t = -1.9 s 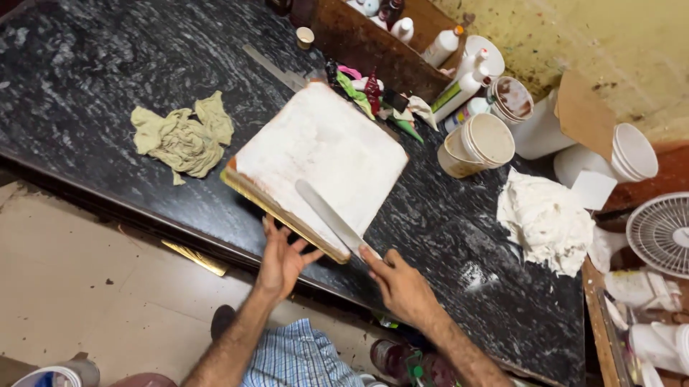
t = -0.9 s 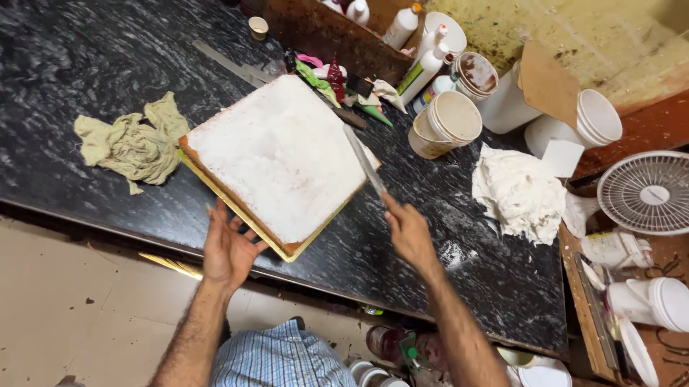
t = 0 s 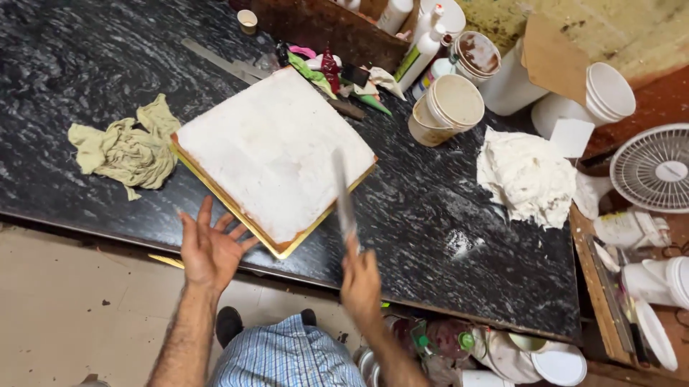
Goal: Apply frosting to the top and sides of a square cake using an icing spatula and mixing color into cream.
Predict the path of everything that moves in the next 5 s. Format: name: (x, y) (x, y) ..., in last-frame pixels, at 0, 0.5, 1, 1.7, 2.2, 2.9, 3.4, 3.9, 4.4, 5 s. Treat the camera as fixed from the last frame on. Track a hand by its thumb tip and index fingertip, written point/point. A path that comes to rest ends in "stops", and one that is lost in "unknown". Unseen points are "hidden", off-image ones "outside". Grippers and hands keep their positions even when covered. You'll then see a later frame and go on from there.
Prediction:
square frosted cake on gold board: (276, 158) (278, 163) (278, 152) (271, 154) (282, 154) (284, 156) (292, 156) (297, 174) (281, 165) (291, 172)
blue-handled icing spatula: (347, 213) (365, 169) (392, 205) (348, 227) (335, 201) (316, 227) (371, 199) (277, 184) (334, 233) (375, 239)
left hand: (179, 212)/(211, 195) (210, 216)/(222, 196) (193, 242)/(230, 223) (187, 202)/(216, 185) (208, 202)/(228, 186) (185, 225)/(239, 204) (192, 241)/(250, 218) (232, 252)/(286, 229) (192, 240)/(247, 213) (202, 243)/(253, 225)
right hand: (349, 263)/(352, 237) (385, 211)/(382, 190) (403, 251)/(386, 224) (373, 271)/(360, 243) (367, 242)/(355, 214) (349, 273)/(338, 247) (382, 248)/(380, 221) (335, 212)/(302, 194) (415, 211)/(350, 227) (445, 215)/(385, 228)

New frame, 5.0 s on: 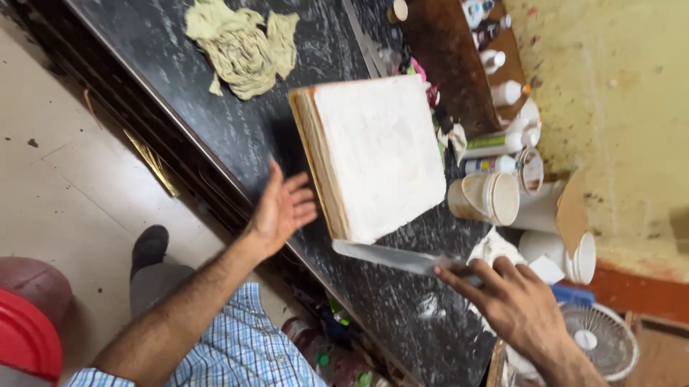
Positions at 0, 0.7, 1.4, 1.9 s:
square frosted cake on gold board: (375, 158) (369, 150) (377, 144) (370, 134)
blue-handled icing spatula: (415, 262) (428, 257) (494, 281) (400, 213)
left hand: (266, 163)/(301, 175) (267, 158)/(303, 170) (254, 151)/(305, 159) (279, 141)/(304, 157)
right hand: (487, 283)/(434, 260) (497, 269)/(447, 252) (524, 331)/(511, 297) (395, 258)/(401, 234)

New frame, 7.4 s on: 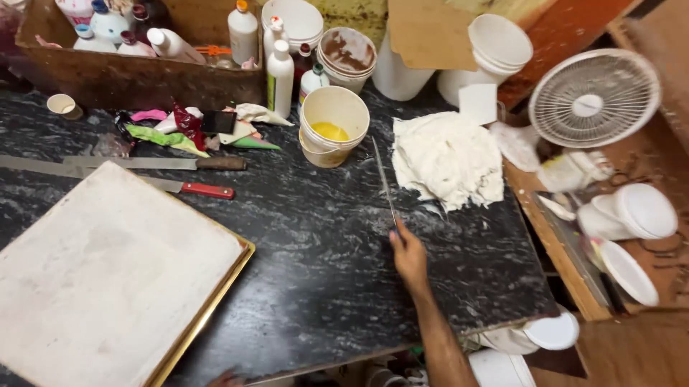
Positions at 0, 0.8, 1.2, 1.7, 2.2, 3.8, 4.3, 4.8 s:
blue-handled icing spatula: (389, 199) (364, 247) (398, 294) (400, 309) (330, 337) (381, 171) (344, 257) outside
pale green cloth: hidden hidden hidden outside hidden hidden (192, 373) (280, 359)
small plastic bucket of yellow liquid: (333, 126) (315, 133) (300, 134) (313, 136) stops
right hand: (391, 236)/(397, 219) (375, 281)/(372, 264) (412, 337)/(411, 316) (404, 366)/(404, 332) (364, 377)/(361, 356) (387, 205)/(388, 191) (358, 288)/(352, 283) outside

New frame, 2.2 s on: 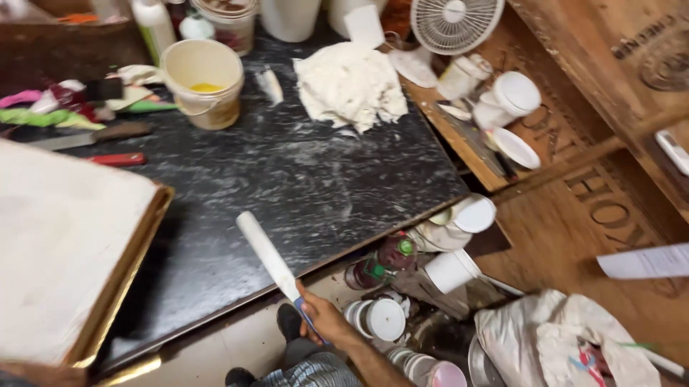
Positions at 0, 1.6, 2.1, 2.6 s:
blue-handled icing spatula: (280, 271) (285, 107) (270, 193) (266, 315)
pale green cloth: hidden hidden (140, 325) (219, 278)
left hand: (79, 312)/(36, 311) (125, 353)/(106, 358) (152, 333)/(128, 343) (230, 271)/(226, 263)
right hand: (318, 294)/(312, 279) (298, 137)/(297, 124) (290, 217)/(284, 215) (293, 337)/(301, 338)

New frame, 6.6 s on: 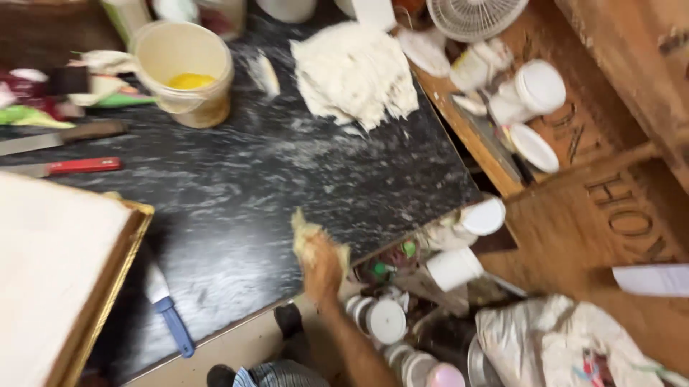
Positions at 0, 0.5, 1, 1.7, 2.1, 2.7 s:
blue-handled icing spatula: (160, 295) (160, 295) (160, 295) (156, 298) (210, 269) outside
pale green cloth: (313, 243) outside outside outside outside (196, 352)
right hand: (311, 254)/(316, 237) outside outside (190, 342)/(170, 332) (229, 300)/(228, 274) outside

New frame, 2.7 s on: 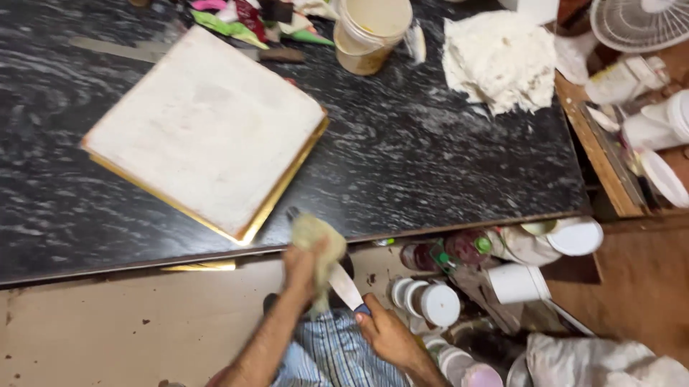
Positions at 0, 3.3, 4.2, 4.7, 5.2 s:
blue-handled icing spatula: (342, 284) (524, 144) (515, 139) (545, 141) (492, 200)
pale green cloth: (318, 245) (290, 231) (279, 219) (292, 209) (140, 248)
left hand: (329, 240)/(323, 238) (290, 225)/(283, 224) (280, 208)/(272, 206) (293, 212)/(284, 205) (132, 234)/(107, 226)
right hand: (357, 315)/(362, 315) (523, 163)/(529, 145) (513, 157)/(515, 139) (528, 176)/(545, 151) (489, 235)/(492, 211)

